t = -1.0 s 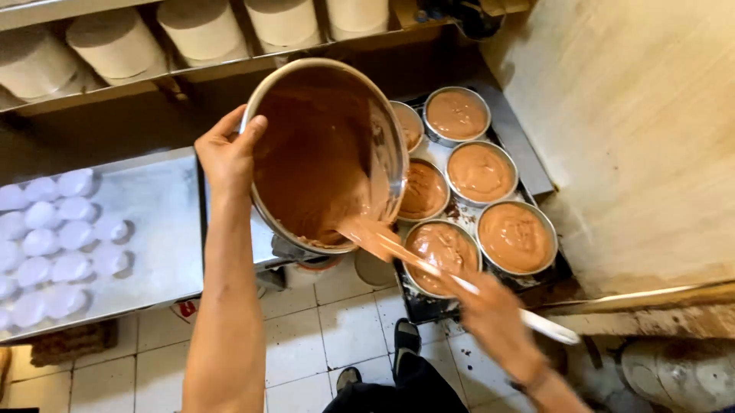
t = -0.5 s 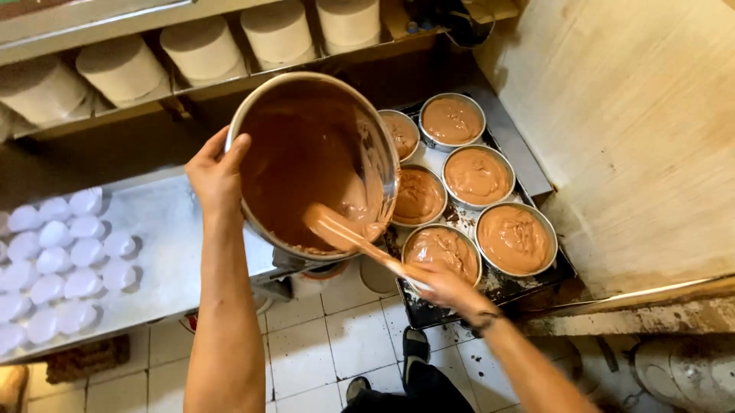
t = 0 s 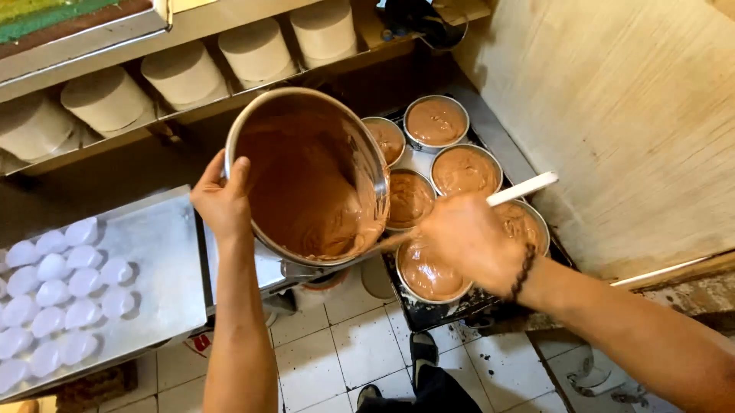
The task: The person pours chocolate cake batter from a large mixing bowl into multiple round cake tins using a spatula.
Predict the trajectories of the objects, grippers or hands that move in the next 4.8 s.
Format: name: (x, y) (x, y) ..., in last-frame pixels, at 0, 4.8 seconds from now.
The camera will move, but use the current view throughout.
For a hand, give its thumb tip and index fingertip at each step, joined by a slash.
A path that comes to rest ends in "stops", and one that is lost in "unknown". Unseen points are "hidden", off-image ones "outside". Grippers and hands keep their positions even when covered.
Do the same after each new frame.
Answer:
large steel mixing bowl: (307, 179) (206, 187)
left hand: (245, 158)/(232, 145) (355, 152)/(353, 150)

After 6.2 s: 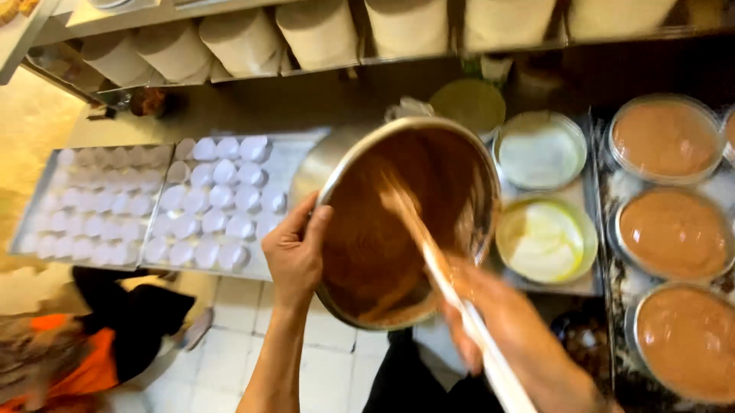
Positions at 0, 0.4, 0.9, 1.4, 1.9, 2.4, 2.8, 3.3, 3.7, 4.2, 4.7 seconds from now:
large steel mixing bowl: (396, 220) (437, 236) (443, 236) (444, 222) (439, 200) (448, 205) (455, 194) (469, 190) (463, 194) (467, 190) (503, 187)
white-handled spatula: (446, 281) (472, 286) (518, 218) (468, 231) (585, 182) (480, 152) (685, 146) (526, 133) (637, 121) outside (719, 269)
left hand: (326, 214)/(319, 192) (357, 227)/(346, 204) (394, 227)/(391, 195) (414, 206)/(415, 173) (379, 193)/(371, 155) (449, 198)/(437, 160) (466, 175)/(460, 133) (486, 173)/(480, 130) (484, 167)/(477, 131) (473, 156)/(469, 121) (440, 144)/(439, 109)
right hand: (445, 290)/(428, 282) (473, 305)/(459, 286) (471, 230)/(465, 223) (454, 223)/(455, 228) (579, 194)/(549, 170) (451, 191)/(448, 184) (686, 187)/(669, 185) (519, 190)/(528, 184) (597, 177)/(550, 170) outside/(705, 206) (718, 280)/(705, 269)

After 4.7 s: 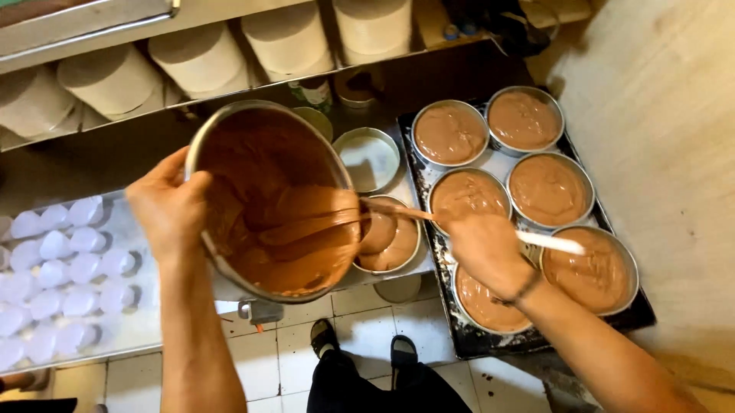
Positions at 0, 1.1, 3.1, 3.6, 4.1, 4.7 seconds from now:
large steel mixing bowl: (273, 202) (207, 218) (199, 218) (199, 218) (199, 218) (258, 243)
white-handled spatula: (465, 226) (449, 252) hidden hidden hidden (425, 244)
small round cake tin with yellow grease: (386, 235) (386, 235) (428, 79) (433, 74) stops
small round cake tin with white lining: (366, 159) (366, 159) (366, 159) (377, 203) (393, 233) (393, 233)
left hand: (199, 176)/(191, 146) (104, 251)/(80, 224) (406, 95)/(402, 104) (387, 238)/(383, 238) (163, 339)/(197, 323) (178, 246)/(166, 241)
right hand: (465, 235)/(459, 229) (471, 271)/(418, 242) unknown

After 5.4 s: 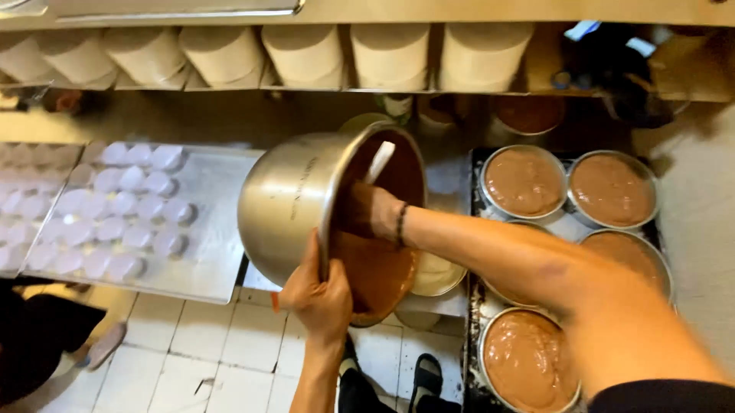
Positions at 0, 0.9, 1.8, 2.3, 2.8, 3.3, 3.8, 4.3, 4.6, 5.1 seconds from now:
large steel mixing bowl: (333, 220) (348, 213) (348, 209) (347, 206) (354, 204) (355, 199) (356, 198) (342, 190) (337, 189) (314, 192)
white-handled spatula: (374, 170) (433, 151) (506, 177) (579, 215) (497, 215) (537, 208) (560, 218) (554, 294) (548, 304) (554, 328)
left hand: (329, 259)/(315, 225) (327, 248)/(313, 214) (330, 239)/(318, 205) (318, 237)/(302, 204) (324, 229)/(318, 194) (328, 218)/(323, 181) (320, 213)/(315, 174) (281, 204)/(274, 160) (280, 212)/(272, 170) (252, 225)/(237, 182)
right hand: (364, 211)/(360, 202) (412, 202)/(415, 202) (494, 208)/(483, 204) (551, 243)/(526, 228) (480, 240)/(463, 222) (501, 232)/(482, 220) (528, 258)/(521, 250) (560, 301)/(557, 304) (542, 302)/(524, 284) (552, 337)/(533, 308)

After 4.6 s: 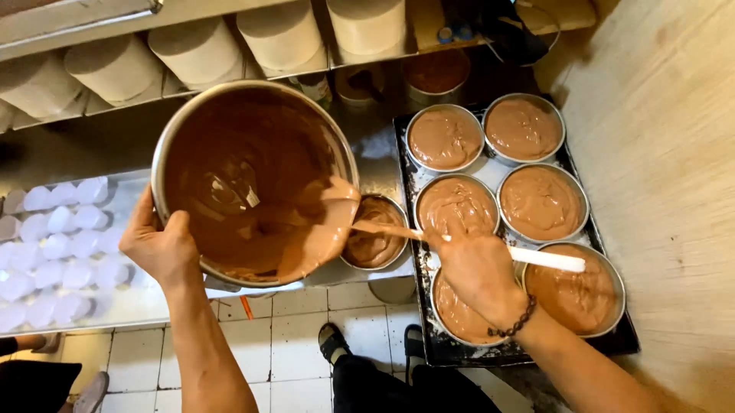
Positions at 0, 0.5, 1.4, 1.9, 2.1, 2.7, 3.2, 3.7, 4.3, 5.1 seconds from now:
large steel mixing bowl: (255, 184) (227, 190) (228, 177) (228, 174) (204, 184) (253, 196) (250, 193) (187, 178) (192, 175) (211, 174)
white-handled spatula: (459, 243) (468, 264) (489, 222) (440, 202) (412, 180) (418, 168) (332, 280) (421, 236) (422, 251) (392, 233)
left hand: (182, 213)/(162, 174) (154, 232)/(126, 193) (160, 218)/(130, 178) (158, 211)/(129, 172) (120, 217)/(93, 184) (187, 207)/(168, 179) (191, 201)/(170, 179) (107, 202)/(83, 185) (117, 203)/(89, 186) (135, 193)/(108, 180)
right hand: (453, 243)/(438, 231) (468, 272)/(448, 250) (474, 230)/(457, 206) (420, 209)/(411, 208) (415, 212)/(406, 196) (401, 188)/(389, 171) (354, 289)/(348, 281) (440, 262)/(438, 246) (436, 257)/(436, 258) (409, 250)/(370, 227)

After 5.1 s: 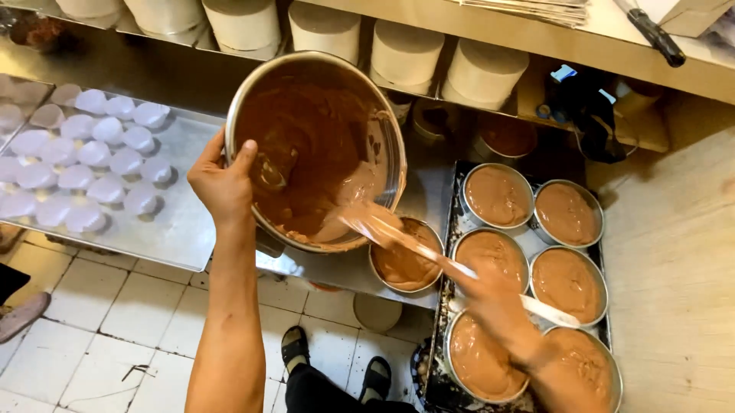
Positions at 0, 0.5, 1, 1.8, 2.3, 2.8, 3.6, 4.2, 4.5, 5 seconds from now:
large steel mixing bowl: (316, 151) (306, 150) (251, 143) (256, 142) (256, 142) (256, 142) (310, 172) (333, 197) (338, 202) (328, 204)
white-handled spatula: (454, 267) (399, 242) (535, 276) hidden hidden hidden (512, 250) (419, 168) (400, 198) (333, 239)
small round cake tin with white lining: (407, 255) (407, 255) (407, 255) (422, 191) (428, 156) stops
small round greased cake tin: hidden hidden (367, 141) (367, 141) (368, 137) (409, 256) stops
left hand: (254, 142)/(235, 120) (237, 145)/(218, 127) (174, 170)/(162, 160) (402, 236)/(389, 219) (378, 168)/(375, 165) (391, 305)/(390, 291) (240, 194)/(218, 162) (273, 197)/(259, 170) (277, 206)/(272, 168) (255, 203)/(256, 168)
right hand: (462, 288)/(436, 254) (435, 250)/(424, 246) (564, 309)/(549, 305) unknown

